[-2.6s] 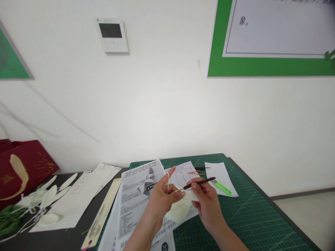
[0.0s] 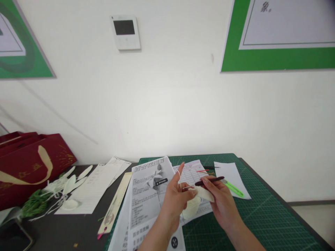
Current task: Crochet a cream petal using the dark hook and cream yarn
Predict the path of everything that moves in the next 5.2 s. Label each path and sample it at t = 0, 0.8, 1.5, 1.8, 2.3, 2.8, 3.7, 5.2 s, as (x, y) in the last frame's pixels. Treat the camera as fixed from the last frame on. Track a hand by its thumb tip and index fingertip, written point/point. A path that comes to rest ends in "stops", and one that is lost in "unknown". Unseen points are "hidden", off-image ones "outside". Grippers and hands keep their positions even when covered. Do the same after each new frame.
left hand: (199, 191)/(183, 165) (199, 186)/(182, 163) (200, 189)/(181, 162) (198, 189)/(178, 161) (199, 189)/(181, 160) (199, 186)/(176, 161) (192, 190)/(184, 166) (200, 190)/(183, 164)
right hand: (203, 179)/(202, 179) (202, 182)/(203, 178) (206, 179)/(206, 178) (204, 180)/(204, 180) (205, 179)/(206, 179) (203, 178)/(200, 178) (202, 182)/(199, 184) (201, 183)/(198, 184)

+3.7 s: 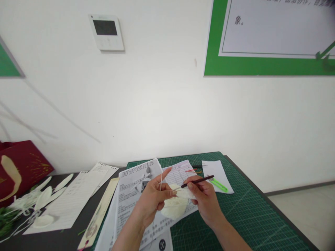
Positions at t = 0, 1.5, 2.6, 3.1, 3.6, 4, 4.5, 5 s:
cream crocheted petal with working yarn: (185, 193) (187, 194) (186, 197) (186, 195) (188, 196) (187, 195) (198, 199) (199, 203)
left hand: (178, 192)/(171, 169) (185, 191)/(170, 166) (184, 198)/(172, 171) (187, 194)/(173, 168) (185, 193)/(170, 165) (185, 193)/(165, 166) (171, 180)/(171, 183) (160, 175)/(162, 174)
right hand: (187, 182)/(185, 185) (187, 184)/(184, 185) (184, 186)/(182, 189) (185, 186)/(183, 188) (188, 182)/(185, 183) (186, 182)/(185, 184) (194, 181)/(196, 187) (194, 183)/(195, 190)

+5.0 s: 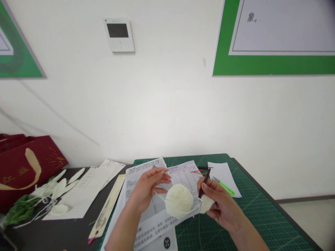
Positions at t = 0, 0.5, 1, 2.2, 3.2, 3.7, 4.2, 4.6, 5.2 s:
cream crocheted petal with working yarn: (206, 204) (202, 201) (198, 203) (198, 196) stops
left hand: (166, 174)/(169, 172) (175, 173)/(183, 173) (157, 164)/(168, 162) (198, 193)/(188, 170) (196, 194)/(188, 171) (194, 193)/(186, 171) (195, 194)/(188, 172) stops
right hand: (201, 183)/(201, 190) (198, 181)/(199, 186) (195, 184)/(195, 191) (197, 184)/(196, 187) (199, 180)/(199, 181) stops

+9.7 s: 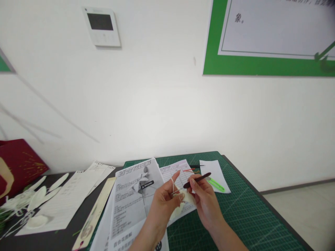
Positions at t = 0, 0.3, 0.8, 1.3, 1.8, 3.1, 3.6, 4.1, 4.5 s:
left hand: (187, 194)/(179, 172) (187, 194)/(179, 171) (187, 195)/(180, 172) (186, 193)/(178, 171) (186, 198)/(182, 179) (185, 194)/(175, 172) stops
right hand: (191, 180)/(192, 179) (192, 180)/(192, 180) (191, 180)/(191, 179) (188, 180)/(185, 181) (187, 184)/(186, 187) stops

